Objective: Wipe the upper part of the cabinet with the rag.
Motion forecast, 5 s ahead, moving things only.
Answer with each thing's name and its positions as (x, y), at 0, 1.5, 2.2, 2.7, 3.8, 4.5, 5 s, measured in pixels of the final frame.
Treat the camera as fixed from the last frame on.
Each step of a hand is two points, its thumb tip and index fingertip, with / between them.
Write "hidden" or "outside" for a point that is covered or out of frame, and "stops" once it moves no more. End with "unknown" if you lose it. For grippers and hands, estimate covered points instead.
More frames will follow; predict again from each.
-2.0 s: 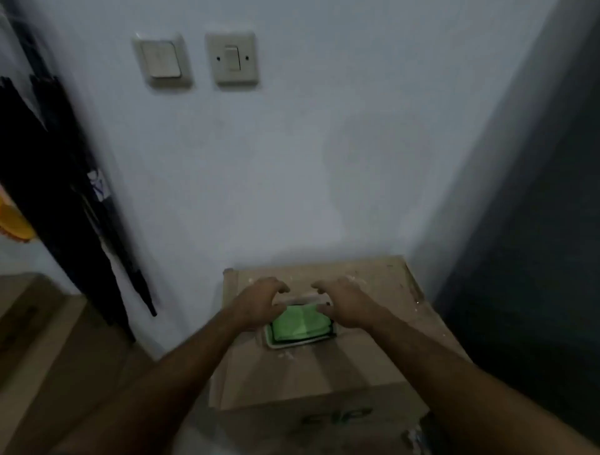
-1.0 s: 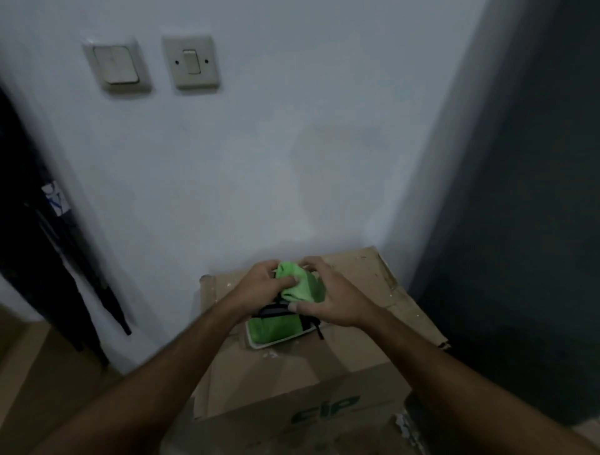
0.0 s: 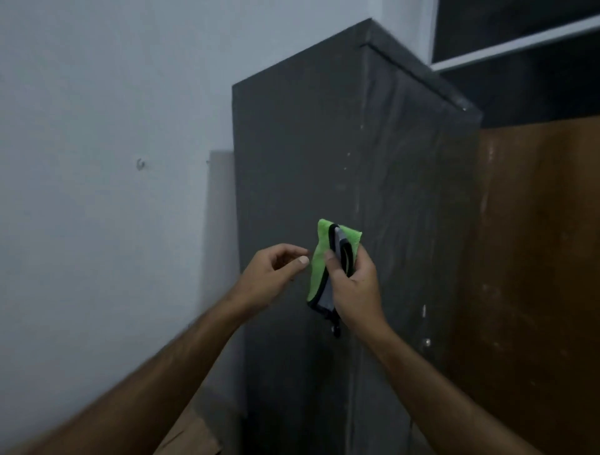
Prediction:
green and grey rag: (333, 265) (381, 46) (372, 79) (396, 47) (408, 85) (417, 94) (439, 83)
left hand: (304, 259)/(309, 254) (361, 40)/(359, 20) (345, 34)/(359, 24) (357, 45)/(355, 23) (383, 68)/(385, 36) (407, 85)/(389, 51) (415, 86)/(400, 51)
right hand: (328, 250)/(329, 240) (388, 60)/(390, 35) (378, 95)/(375, 71) (401, 57)/(397, 34) (406, 101)/(403, 78) (409, 117)/(407, 92) (431, 96)/(432, 74)

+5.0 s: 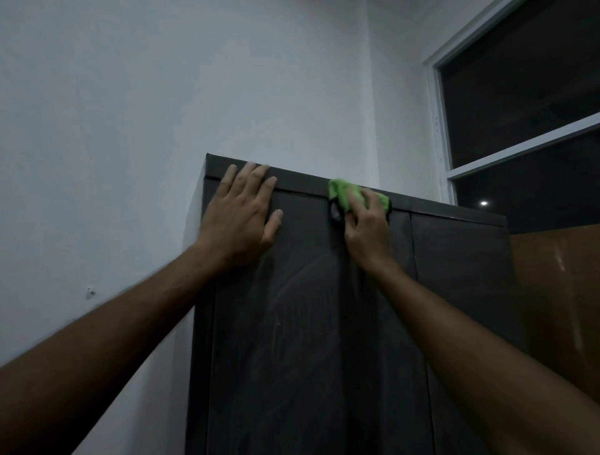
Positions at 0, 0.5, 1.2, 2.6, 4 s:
green and grey rag: (354, 198) (373, 197) (410, 203) (378, 215) (454, 210)
left hand: (281, 209)/(269, 174) (304, 212)/(289, 178) (364, 225)/(350, 192) (362, 230)/(344, 202) (418, 237)/(406, 205)
right hand: (350, 212)/(348, 189) (363, 209)/(363, 186) (405, 214)/(403, 193) (377, 231)/(371, 213) (448, 218)/(445, 203)

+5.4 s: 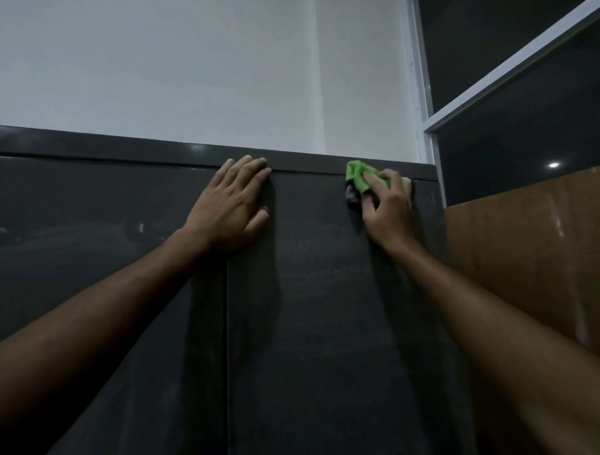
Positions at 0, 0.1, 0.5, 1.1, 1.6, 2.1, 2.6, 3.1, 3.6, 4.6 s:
green and grey rag: (373, 183) (380, 170) (390, 170) (383, 202) (412, 189) (420, 172) (420, 200) (412, 241) (407, 225) (422, 170)
right hand: (367, 193)/(366, 171) (372, 175)/(374, 154) (379, 174)/(383, 156) (381, 217)/(374, 198) (410, 201)/(407, 182) (421, 182)/(419, 166) (420, 212)/(419, 195) (411, 251)/(413, 238) (405, 236)/(409, 222) (421, 171)/(427, 169)

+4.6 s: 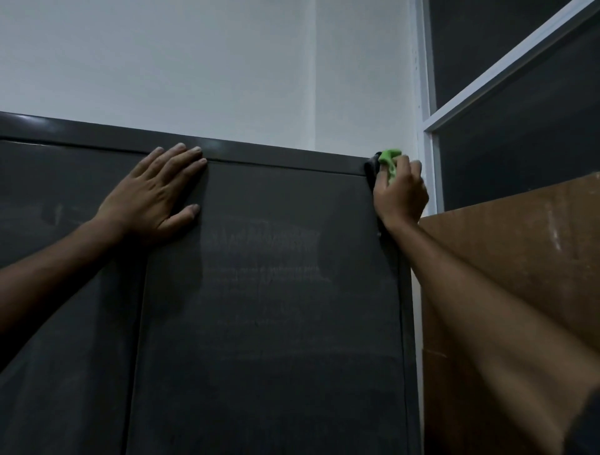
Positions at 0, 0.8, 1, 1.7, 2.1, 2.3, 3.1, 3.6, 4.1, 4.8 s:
green and grey rag: (385, 167) (348, 194) (294, 268) (293, 162) (311, 165) (260, 232) (204, 258) (210, 190) (170, 243) (150, 201)
left hand: (198, 205)/(199, 157) (199, 204)/(200, 156) (198, 204)/(199, 156) (197, 204)/(198, 155) (197, 201)/(197, 154) (196, 201)/(197, 155) (133, 203)/(145, 167) (131, 206)/(145, 167) (104, 212)/(123, 177) (45, 216)/(61, 172)
right hand: (383, 168)/(392, 166) (344, 198)/(354, 192) (296, 276)/(300, 261) (292, 170)/(303, 161) (308, 171)/(318, 167) (265, 239)/(267, 226) (212, 264)/(216, 251) (210, 198)/(217, 185) (176, 258)/(146, 240) (140, 217)/(131, 191)

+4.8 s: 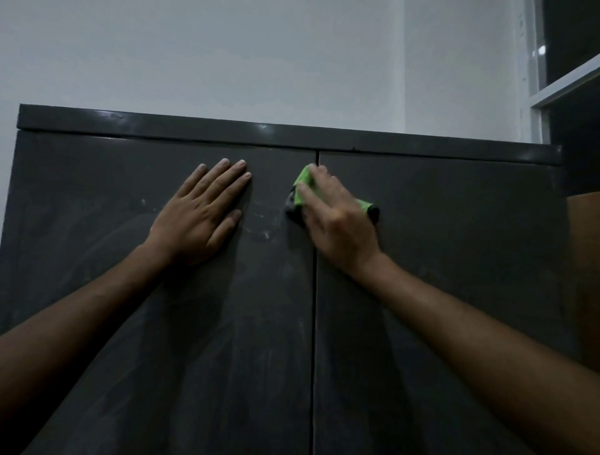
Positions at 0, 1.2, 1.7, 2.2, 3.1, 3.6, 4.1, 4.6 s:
green and grey rag: (321, 195) (282, 197) (237, 253) (217, 221) (157, 223) (98, 260) (102, 189) (15, 240)
left hand: (238, 211)/(244, 171) (229, 205)/(236, 166) (196, 224)/(202, 189) (94, 229)/(96, 188) (62, 231)/(64, 190) (35, 222)/(32, 182) outside/(9, 180) outside/(5, 179)
right hand: (312, 210)/(302, 186) (277, 219)/(266, 185) (244, 264)/(221, 247) (232, 235)/(214, 213) (161, 241)/(152, 214) (117, 263)/(93, 248) (109, 202)/(100, 180) (18, 257)/outside

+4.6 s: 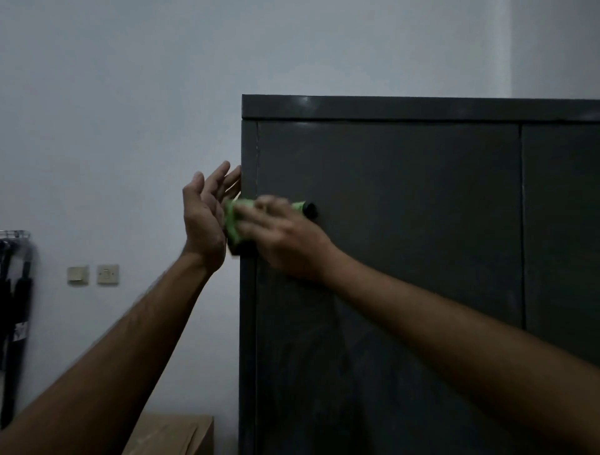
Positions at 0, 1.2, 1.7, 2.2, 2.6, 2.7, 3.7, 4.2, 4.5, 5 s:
green and grey rag: (255, 222) (266, 216) (265, 276) (286, 222) (326, 224) (309, 264) (396, 253) (441, 247) (476, 244) (479, 311)
left hand: (200, 176)/(230, 167) (229, 206)/(243, 186) (227, 210)/(243, 190) (230, 221)/(242, 199) (268, 271)/(255, 231) (274, 279)/(265, 240) (337, 284)/(336, 244) (380, 296)/(380, 253) (410, 290)/(404, 251) (456, 283)/(450, 243)
right hand: (259, 238)/(243, 221) (272, 230)/(258, 211) (287, 284)/(266, 273) (297, 236)/(286, 218) (334, 246)/(328, 224) (316, 284)/(304, 263) (408, 270)/(398, 251) (447, 269)/(441, 248) (482, 264)/(476, 243) (489, 320)/(477, 305)

